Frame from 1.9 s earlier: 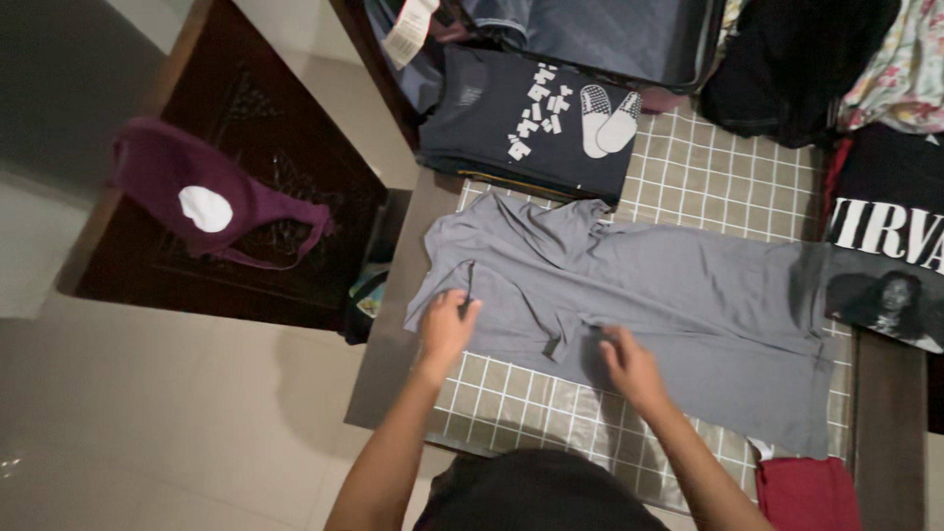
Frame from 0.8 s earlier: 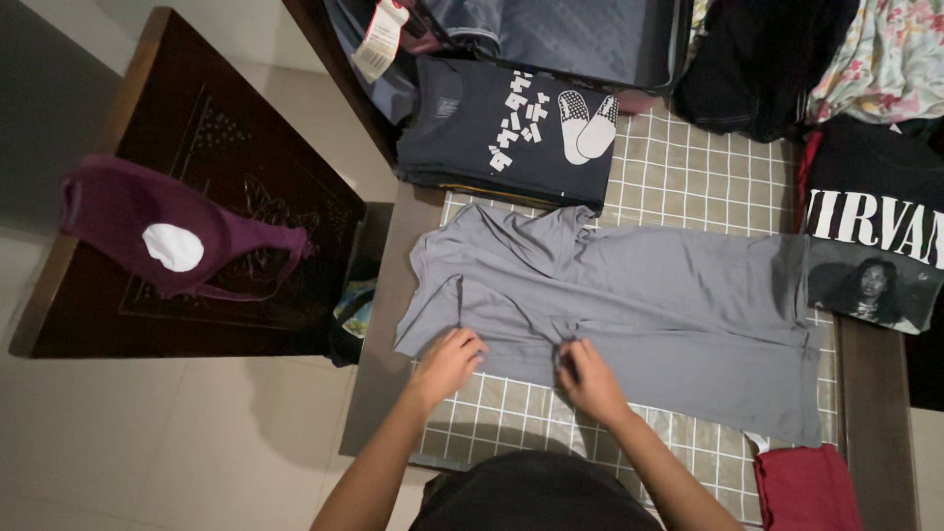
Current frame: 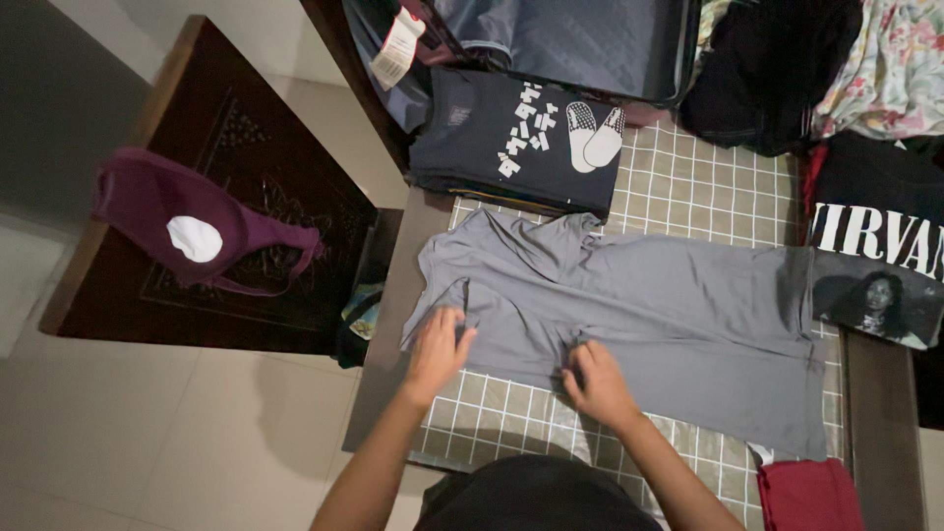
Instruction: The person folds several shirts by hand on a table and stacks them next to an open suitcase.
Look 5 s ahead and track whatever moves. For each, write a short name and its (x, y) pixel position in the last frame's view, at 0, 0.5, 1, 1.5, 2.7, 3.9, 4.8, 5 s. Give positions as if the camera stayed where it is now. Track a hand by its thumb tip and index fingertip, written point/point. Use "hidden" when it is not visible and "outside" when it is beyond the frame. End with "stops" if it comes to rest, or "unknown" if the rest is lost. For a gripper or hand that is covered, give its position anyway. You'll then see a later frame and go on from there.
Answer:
gray t-shirt: (617, 322) (617, 320) (608, 328) (595, 332) (599, 351) stops
left hand: (474, 331)/(460, 316) (469, 309)/(475, 296) (499, 256)/(504, 214) (506, 235)/(509, 227) (462, 321)/(452, 316) (514, 319)/(513, 313) (505, 384)/(520, 370) (511, 403)/(528, 378)
right hand: (566, 376)/(573, 364) (567, 370)/(568, 335) (720, 288)/(733, 267) (745, 285)/(747, 267) (808, 396)/(809, 379) (797, 372)/(803, 372) (840, 395)/(843, 394) (814, 399)/(823, 404)

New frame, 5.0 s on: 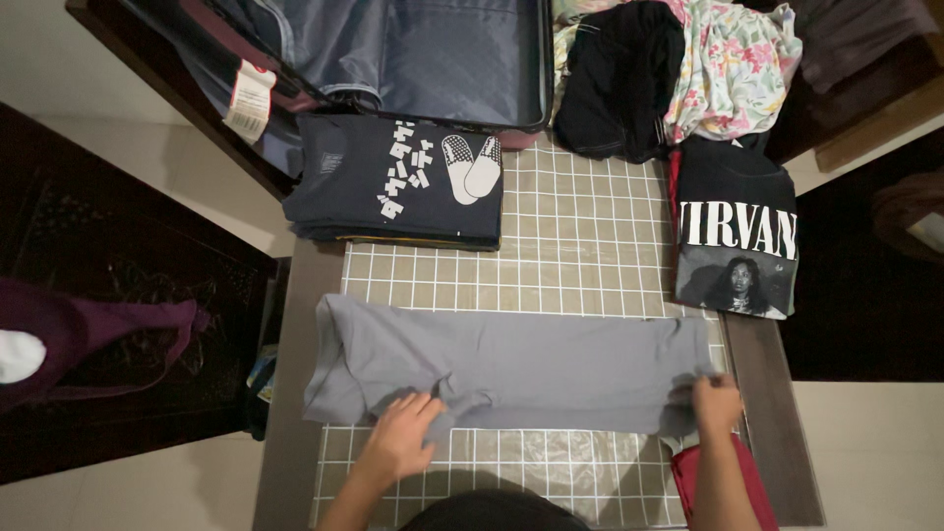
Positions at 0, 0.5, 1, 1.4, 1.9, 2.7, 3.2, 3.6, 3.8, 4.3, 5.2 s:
left hand: (428, 439)/(443, 409) (352, 301)/(319, 298) (332, 312)/(332, 304) (347, 320)/(333, 298) (439, 367)/(431, 324) (417, 469)/(428, 439) (399, 446)/(403, 445) (394, 445)/(401, 426) (389, 425)/(390, 414) (387, 358)/(373, 357) (454, 395)/(452, 350)
right hand: (705, 370)/(713, 372) (683, 319)/(716, 320) (692, 324)/(713, 316) (688, 323)/(706, 317) (628, 344)/(658, 324) (455, 407)/(420, 387) (475, 399)/(470, 389) (473, 370)/(477, 371) (476, 369)/(480, 371) (478, 355)/(482, 359) (677, 386)/(728, 386)

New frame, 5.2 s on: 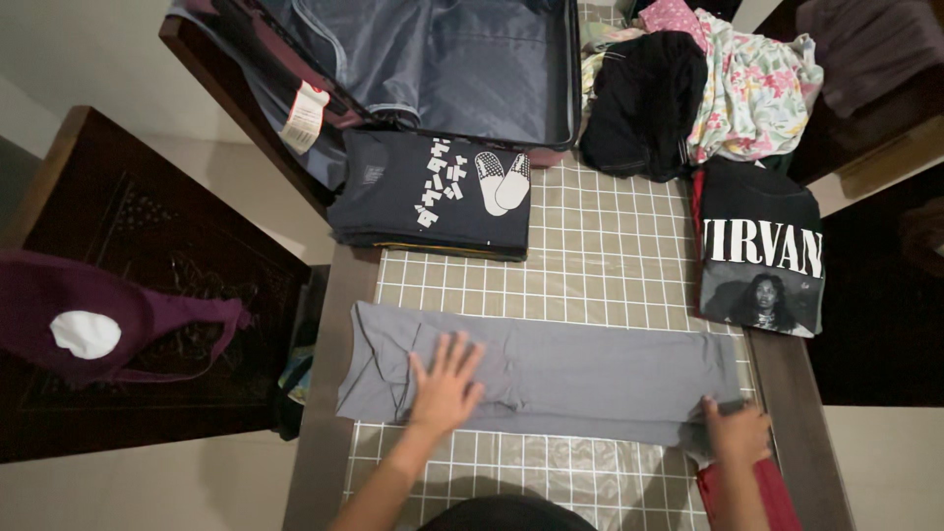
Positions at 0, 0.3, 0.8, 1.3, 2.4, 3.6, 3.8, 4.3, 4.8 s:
gray t-shirt: (543, 376) (551, 376) (475, 357) (460, 358) (448, 354) (443, 356) (444, 353) (442, 359) (450, 366)
left hand: (484, 389)/(483, 347) (459, 380)/(446, 336) (397, 324)/(434, 324) (395, 346)/(389, 332) (357, 340)/(347, 340) (336, 363)/(326, 379) (341, 380)/(326, 399) (358, 330)/(351, 312) (377, 320)/(376, 303)
right hand: (704, 394)/(756, 396) (707, 391)/(739, 396) (522, 368)/(529, 324) (540, 378)/(540, 354) (485, 394)/(498, 348) (486, 394)/(497, 347) (487, 392)/(498, 346) (505, 362)/(515, 328) (538, 325)/(543, 316)

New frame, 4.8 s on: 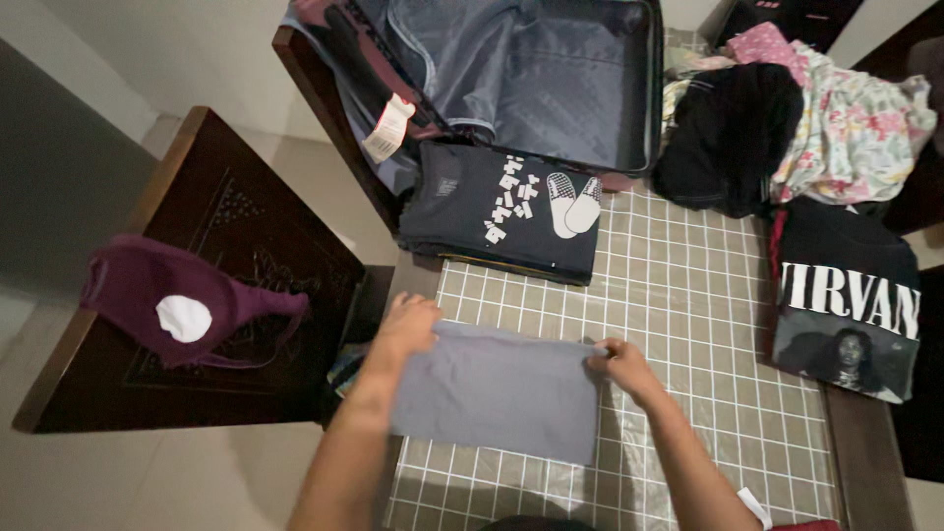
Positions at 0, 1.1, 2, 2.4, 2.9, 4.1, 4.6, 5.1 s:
gray t-shirt: (499, 392) (534, 368) (530, 285) (496, 216) (492, 217) (498, 221) (494, 209) (494, 209)
left hand: (432, 338)/(432, 321) (452, 355)/(435, 349) (435, 260)/(418, 240) (419, 181)/(417, 178) (421, 179)/(413, 174) (587, 266)/(591, 263) (514, 205)/(503, 170) (531, 232)/(526, 196)
right hand: (591, 361)/(596, 352) (616, 381)/(638, 370) (637, 284)/(636, 275) (589, 213)/(591, 216) (583, 216)/(587, 217) (590, 189)/(592, 201) (524, 216)/(540, 180) (673, 273)/(700, 257)

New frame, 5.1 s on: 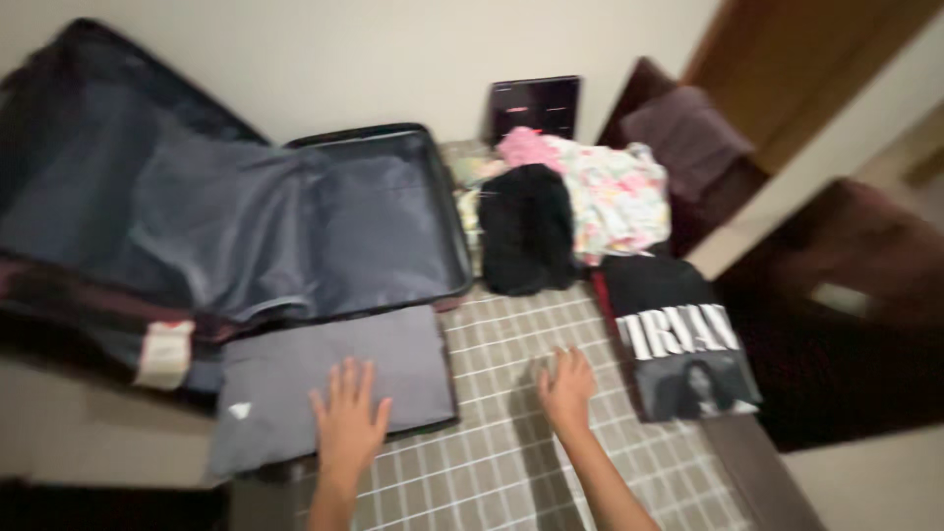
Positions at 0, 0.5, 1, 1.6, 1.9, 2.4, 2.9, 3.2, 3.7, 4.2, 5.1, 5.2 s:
black Nirvana t-shirt: (676, 335) (679, 335) (711, 313) outside outside (526, 527) outside outside (614, 527) outside stops
left hand: (386, 399)/(367, 361) (474, 416)/(462, 388) (523, 447)/(519, 422) (408, 526)/(468, 500) outside outside outside outside outside outside outside outside
right hand: (543, 371)/(558, 347) (681, 390)/(698, 404) (720, 340)/(723, 322) outside (657, 519)/(636, 526) outside/(558, 527) outside/(553, 495) (637, 520)/(623, 480) (778, 485)/(774, 449) outside/(656, 527) outside/(587, 515) (612, 520)/(604, 507)

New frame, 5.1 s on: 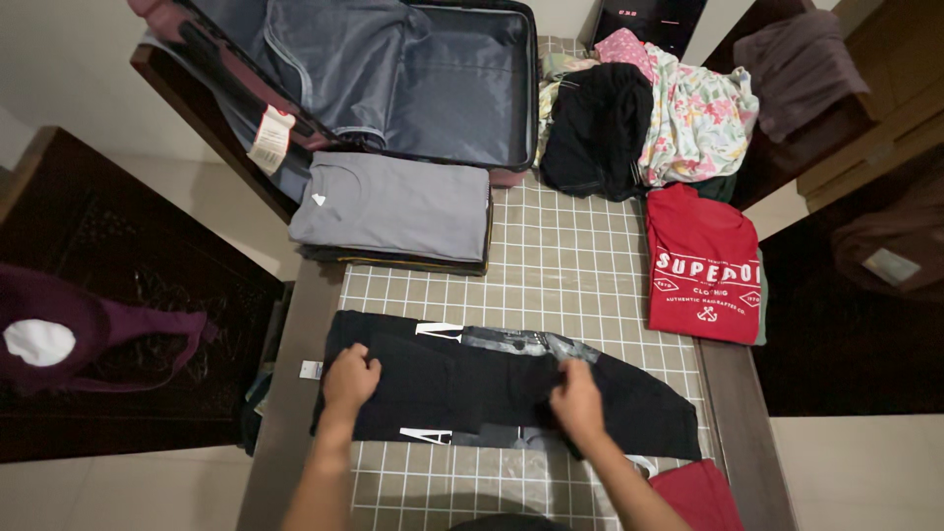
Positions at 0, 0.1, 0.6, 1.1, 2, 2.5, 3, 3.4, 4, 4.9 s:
black Nirvana t-shirt: (504, 386) (507, 387) (489, 348) (501, 332) (508, 336) stops
left hand: (374, 366)/(364, 359) (365, 350)/(352, 341) (332, 254)/(339, 236) (353, 230)/(344, 221) (357, 393)/(349, 382) (335, 401)/(318, 394) (327, 401)/(311, 395) (328, 407)/(311, 400) (330, 411)/(314, 406) (331, 413)/(316, 408)
right hand: (562, 384)/(565, 366) (584, 378)/(582, 367) (612, 321)/(619, 311) (701, 291)/(701, 283) (676, 377)/(688, 369) (678, 403)/(688, 406) (672, 415)/(689, 414) stops

